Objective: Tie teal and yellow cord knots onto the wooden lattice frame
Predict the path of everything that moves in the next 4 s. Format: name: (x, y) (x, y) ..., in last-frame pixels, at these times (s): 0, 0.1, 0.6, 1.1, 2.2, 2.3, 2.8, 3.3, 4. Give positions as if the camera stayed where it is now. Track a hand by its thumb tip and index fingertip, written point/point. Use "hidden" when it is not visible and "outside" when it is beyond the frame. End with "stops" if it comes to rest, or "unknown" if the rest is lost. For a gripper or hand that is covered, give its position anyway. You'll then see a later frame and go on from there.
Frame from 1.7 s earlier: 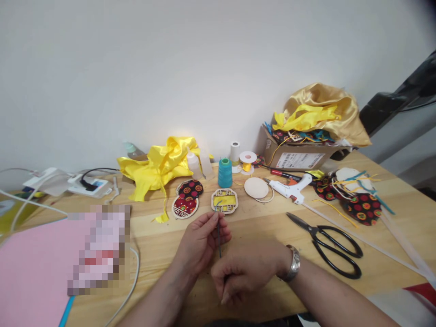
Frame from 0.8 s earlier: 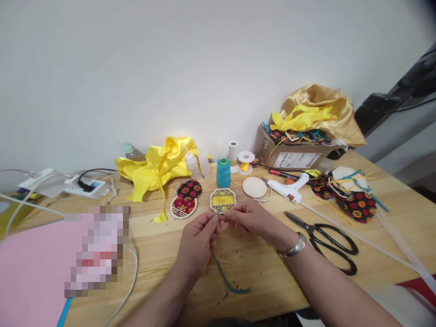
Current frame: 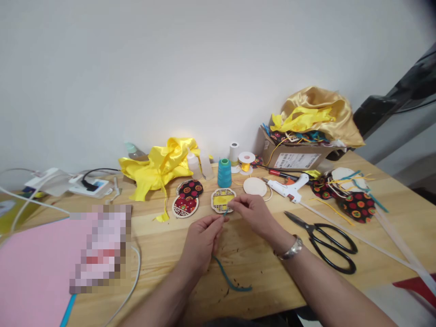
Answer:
black scissors: (319, 236) (319, 236) (315, 235) (300, 233) (254, 226) (253, 225) (251, 223) (251, 223) (268, 239)
right hand: (230, 204)/(231, 211) (243, 201)/(243, 206) (325, 241)/(317, 234) (304, 242)/(297, 234) (241, 229)/(253, 239) (240, 229)/(253, 239) (239, 229)/(256, 239) (239, 230)/(260, 238) (261, 249)/(274, 245)

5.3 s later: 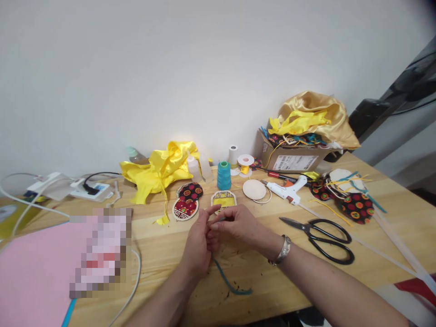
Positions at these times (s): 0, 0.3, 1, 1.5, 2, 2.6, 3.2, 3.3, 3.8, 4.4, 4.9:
teal cord: (220, 270) (220, 269) (220, 269) (220, 270) (220, 270) (219, 269) (216, 267) (215, 266) (210, 259) (216, 258) (218, 256)
left hand: (205, 206)/(220, 207) (213, 208)/(222, 210) (221, 215)/(222, 221) (215, 212)/(216, 217) (216, 212)/(216, 216) (215, 212)/(215, 217) (211, 210)/(213, 215) (210, 210)/(212, 215) (200, 207)/(203, 210) (214, 210)/(216, 217) (217, 212)/(221, 217)
right hand: (212, 229)/(209, 230) (219, 215)/(222, 220) (236, 194)/(236, 199) (234, 205)/(231, 209) (230, 208)/(231, 212) (232, 195)/(232, 201) (239, 37)/(242, 50) outside unknown

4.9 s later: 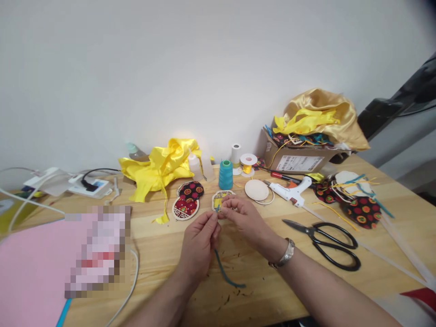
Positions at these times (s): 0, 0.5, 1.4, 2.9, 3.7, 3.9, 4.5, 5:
teal cord: (219, 260) (219, 260) (219, 260) (221, 220) (226, 264) (225, 266) (222, 277) (221, 275)
left hand: (218, 213)/(223, 218) (218, 214)/(223, 219) (223, 217)/(228, 221) (225, 218)/(229, 226) (224, 217)/(227, 221) (224, 217)/(227, 221) (225, 219)/(229, 224) (228, 220)/(232, 222)
right hand: (220, 210)/(223, 217) (219, 210)/(224, 217) (223, 206)/(224, 212) (228, 252)/(215, 265) (235, 315)/(224, 326) (233, 323)/outside (239, 217)/(223, 211) (236, 201)/(234, 205)

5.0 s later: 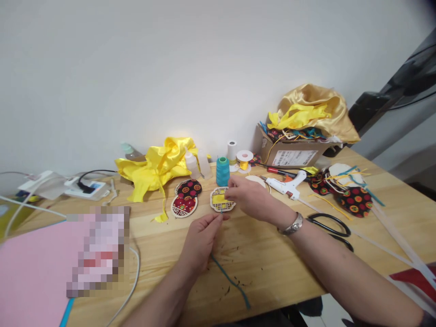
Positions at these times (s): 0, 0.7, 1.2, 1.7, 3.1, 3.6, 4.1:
black scissors: (320, 226) (313, 227) (280, 238) (263, 235) (268, 231) (315, 224) (317, 224)
left hand: (225, 214)/(229, 217) (221, 211)/(224, 215) (222, 211)/(225, 215) (224, 212)/(226, 213) (227, 214)/(228, 215) (202, 203)/(225, 209) (199, 204)/(223, 203)
right hand: (232, 197)/(231, 200) (319, 233)/(310, 225) (274, 246)/(276, 237) (248, 243)/(267, 242) (258, 241)/(272, 235) (317, 222)/(321, 231) (217, 229)/(214, 219)

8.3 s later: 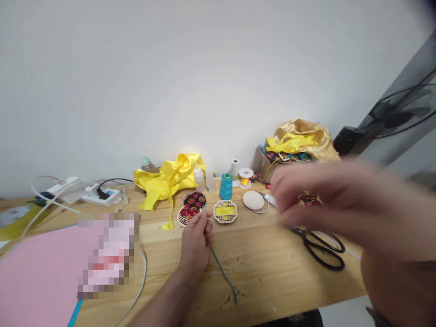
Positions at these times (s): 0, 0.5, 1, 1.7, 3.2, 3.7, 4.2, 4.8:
teal cord: (218, 262) (222, 264) (223, 266) (228, 267) (228, 263) (226, 261) (226, 260) (226, 255)
left hand: (208, 212)/(211, 216) (221, 217)/(224, 226) (225, 221)/(226, 228) (227, 219)/(226, 227) (227, 222)/(228, 230) (221, 219)/(225, 225) (222, 219)/(225, 226) (225, 220)/(228, 226)
right hand: (263, 214)/(268, 215) (224, 226)/(230, 231) (229, 220)/(232, 225) (234, 204)/(240, 212) (229, 213)/(232, 218) (228, 215)/(227, 218) (220, 218)/(218, 222) (226, 206)/(226, 211)

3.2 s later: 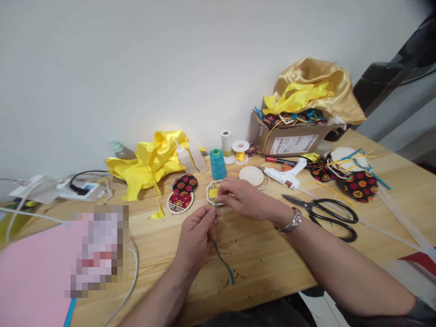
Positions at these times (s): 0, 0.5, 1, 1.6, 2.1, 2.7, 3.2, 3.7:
teal cord: (219, 254) (218, 253) (217, 252) (215, 248) (228, 186) (212, 230) (221, 244) (211, 274)
left hand: (216, 208)/(219, 216) (209, 206)/(215, 211) (210, 206)/(214, 213) (212, 207)/(218, 213) (217, 208)/(224, 209) (217, 216)/(238, 235) (228, 217)/(233, 225) (214, 253)/(221, 246)
right hand: (218, 197)/(223, 202) (216, 200)/(217, 203) (208, 205)/(206, 209) (211, 191)/(213, 197) (238, 153)/(249, 166) (218, 204)/(219, 214) (230, 281)/(219, 289) outside

